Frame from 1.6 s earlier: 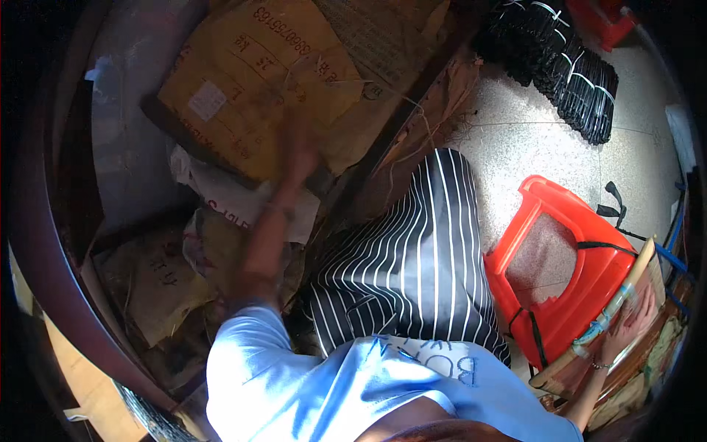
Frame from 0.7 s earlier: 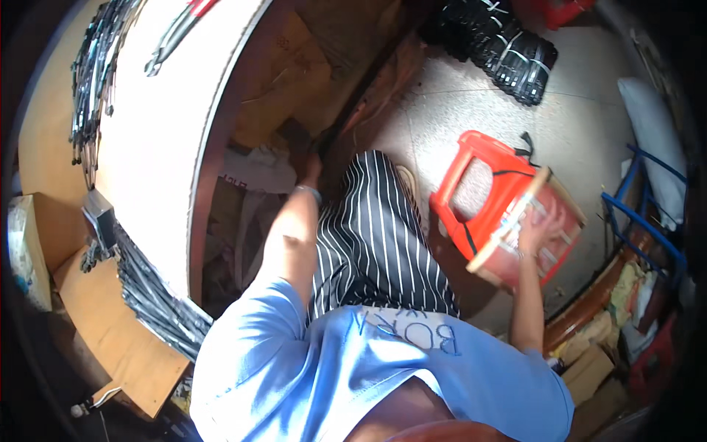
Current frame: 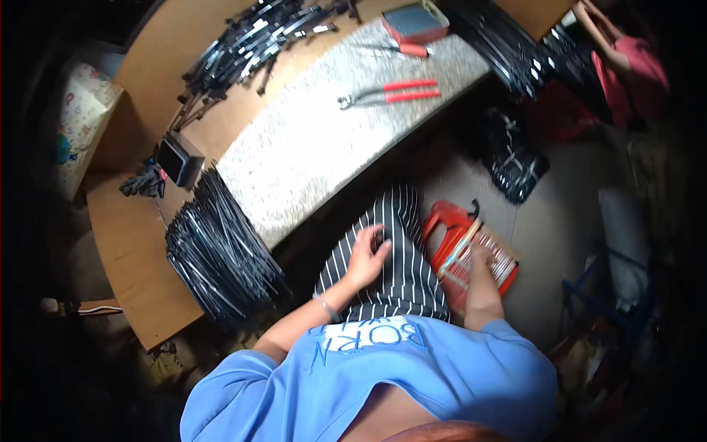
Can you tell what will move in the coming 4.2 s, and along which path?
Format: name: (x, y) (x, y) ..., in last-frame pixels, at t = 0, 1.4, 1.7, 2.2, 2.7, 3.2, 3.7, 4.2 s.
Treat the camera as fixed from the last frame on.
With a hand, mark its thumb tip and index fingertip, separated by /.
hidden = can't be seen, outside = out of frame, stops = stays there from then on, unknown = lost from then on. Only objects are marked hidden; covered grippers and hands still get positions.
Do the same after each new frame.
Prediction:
left hand: (386, 246)/(383, 228) (334, 232)/(333, 233) (358, 200)/(345, 201) (378, 189)/(389, 195) (330, 207)/(331, 208) (326, 307)/(308, 286) (279, 418)/(229, 401) (217, 298)/(192, 288)
right hand: (478, 232)/(489, 255) (435, 177)/(431, 177) (453, 145)/(452, 150) (484, 125)/(488, 119) (493, 131)/(494, 131) (367, 337)/(355, 317) (472, 304)/(438, 290) (378, 126)/(375, 116)

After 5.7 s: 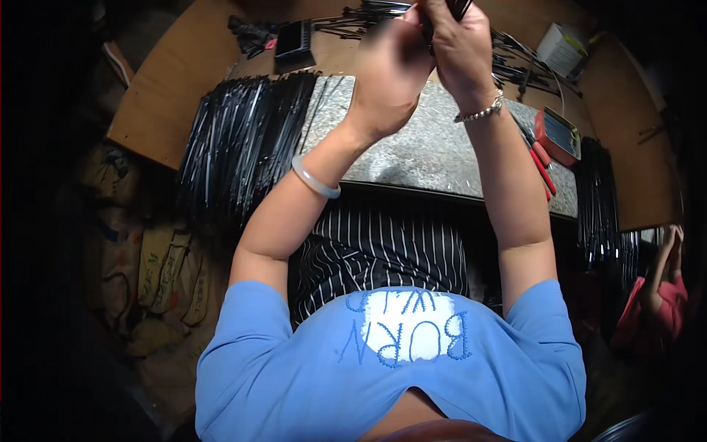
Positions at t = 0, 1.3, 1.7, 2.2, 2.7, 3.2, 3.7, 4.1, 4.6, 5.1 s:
bundle of black umbrella ribs: (444, 15) (517, 141) (495, 121) (482, 125) (475, 114) (487, 114) (489, 102) (502, 84) (486, 88) (495, 108)
left hand: (429, 64)/(416, 38) (476, 268)/(471, 263) (501, 76)/outside (478, 61)/(461, 30) (468, 62)/(450, 30) (482, 70)/(467, 39) (468, 88)/(450, 32) (307, 124)/(298, 122) (423, 141)/(425, 149) (490, 66)/(467, 8)
right hand: outside (489, 197)/(483, 175) (505, 213)/(486, 184) (513, 182)/(492, 156) (501, 185)/(479, 165) (507, 188)/(478, 166) (524, 180)/(503, 154) (527, 138)/(504, 113) (500, 120)/(481, 100) (522, 155)/(490, 130)

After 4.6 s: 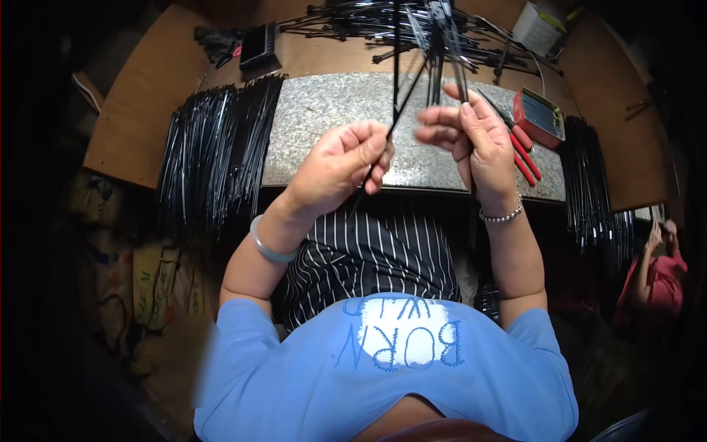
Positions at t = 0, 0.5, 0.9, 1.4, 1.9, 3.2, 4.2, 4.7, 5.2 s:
bundle of black umbrella ribs: (451, 72) (462, 92) (481, 84) (485, 84) (466, 87) (438, 151) (443, 149) stops
left hand: (384, 136)/(387, 145) (455, 49)/outside (477, 76)/(454, 6) (481, 63)/(471, 4) (437, 32)/(455, 37) (442, 152)/(443, 132) (449, 154)/(481, 155) stops
right hand: (469, 104)/(448, 86) (495, 139)/(457, 116) (522, 126)/(479, 106) (524, 131)/(487, 113) (513, 147)/(480, 130) (426, 146)/(424, 141) (537, 114)/(537, 112) (495, 159)/(490, 151) (489, 158)/(483, 148)

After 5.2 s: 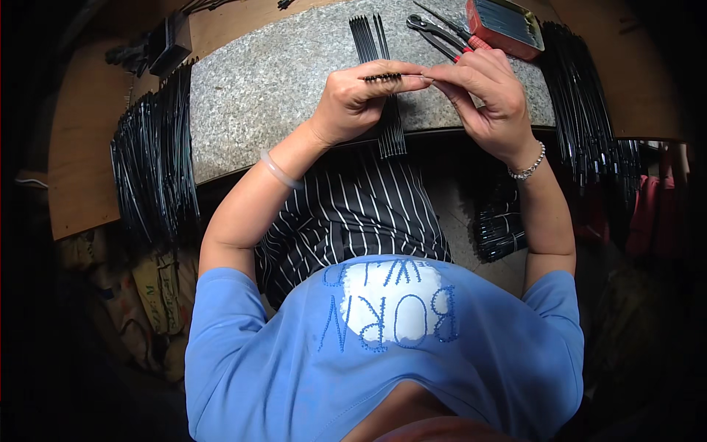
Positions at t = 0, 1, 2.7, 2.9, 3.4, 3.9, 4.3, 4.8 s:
bundle of black umbrella ribs: (380, 86) (379, 88) (387, 109) (389, 115) (349, 186) (323, 193) stops
thin metal wire: (410, 75) (403, 78) (421, 164) (434, 175) (317, 270) (260, 274) stops
left hand: (391, 90)/(430, 86) (395, 96)/(424, 89) (392, 175)/(423, 99) (380, 178)/(427, 123) (366, 241)/(378, 161) (326, 257)/(349, 203) stops
right hand: (442, 84)/(428, 74) (442, 77)/(427, 67) (484, 35)/(483, 34) (510, 25)/(511, 26) (457, 90)/(454, 88) (428, 129)/(420, 117) stops

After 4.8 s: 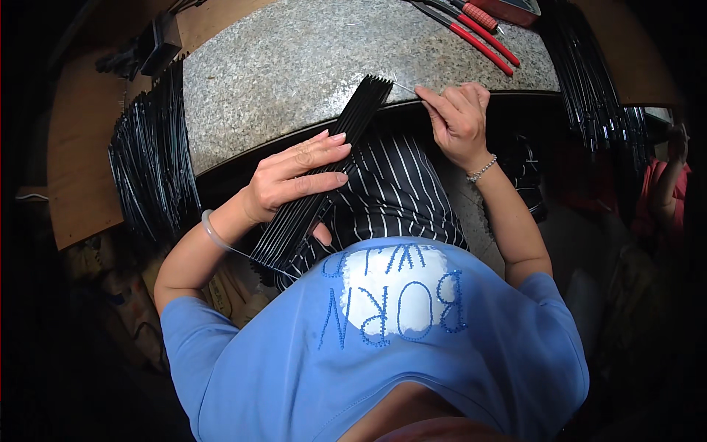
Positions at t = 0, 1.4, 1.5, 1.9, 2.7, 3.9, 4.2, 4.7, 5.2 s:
bundle of black umbrella ribs: (323, 173) (331, 183) (331, 184) (333, 184) (329, 185) (419, 36) (463, 70) (510, 104) (465, 74)
thin metal wire: (261, 262) (269, 271) (267, 268) (276, 276) (268, 270) (371, 173) (401, 147) (463, 168) (423, 175)
thin metal wire: (404, 87) (397, 92) (395, 93) (391, 93) (392, 93) outside (439, 17) (488, 56) (428, 7)
black umbrella shaft with notched cap: hidden hidden hidden hidden hidden hidden hidden outside (286, 3)
left hand: (330, 243)/(348, 181) (334, 250)/(355, 196) (334, 249)/(354, 195) (334, 248)/(356, 196) (335, 247)/(353, 197) (448, 103)/(444, 76) outside outside unknown
right hand: (427, 103)/(418, 90) (420, 106)/(404, 93) (424, 108)/(407, 97) (419, 106)/(401, 93) (419, 105)/(401, 92) (387, 142)/(378, 103) (422, 103)/(407, 96) (485, 120)/(473, 115) (444, 92)/(426, 87)

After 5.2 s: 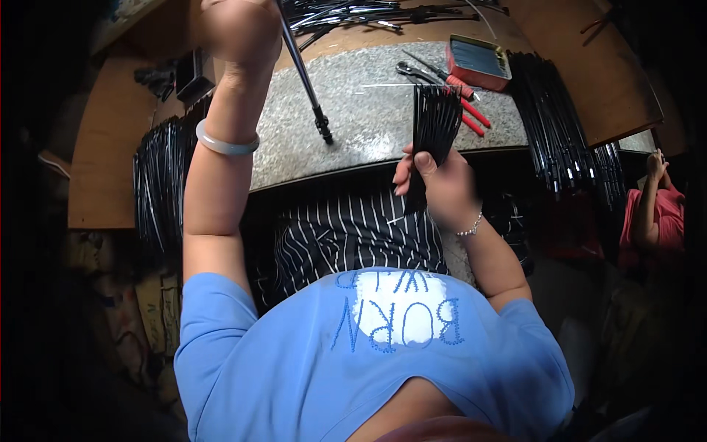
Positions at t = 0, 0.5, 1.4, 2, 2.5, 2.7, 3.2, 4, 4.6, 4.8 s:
bundle of black umbrella ribs: (433, 138) (379, 130) (358, 125) (355, 119) (345, 123) (349, 125) (345, 128) (342, 136) (331, 138) (331, 143)
thin metal wire: (407, 85) (344, 84) (321, 72) (311, 74) (318, 79) (341, 76) (363, 73) (348, 78) (341, 75) (337, 78)
black umbrella shaft with notched cap: (303, 72) (296, 154) (306, 147) (312, 140) (319, 139) (327, 140) (327, 138) (328, 145) (316, 146) (315, 146)
left hand: outside (280, 90)/(287, 46) (288, 94)/(282, 54) (298, 92)/(296, 60) (298, 90)/(317, 61) (297, 78)/(330, 55) (321, 91)/(318, 64) (301, 95)/(317, 69) (307, 94)/(314, 67) (301, 95)/(307, 69)
right hand: (416, 153)/(404, 150) (365, 153)/(353, 152) (339, 146)/(336, 152) (337, 140)/(333, 145) (339, 138)/(332, 122) (339, 138)/(330, 122) (345, 132)/(351, 124) (340, 134)/(343, 132) (336, 132)/(344, 121) (339, 134)/(348, 116)

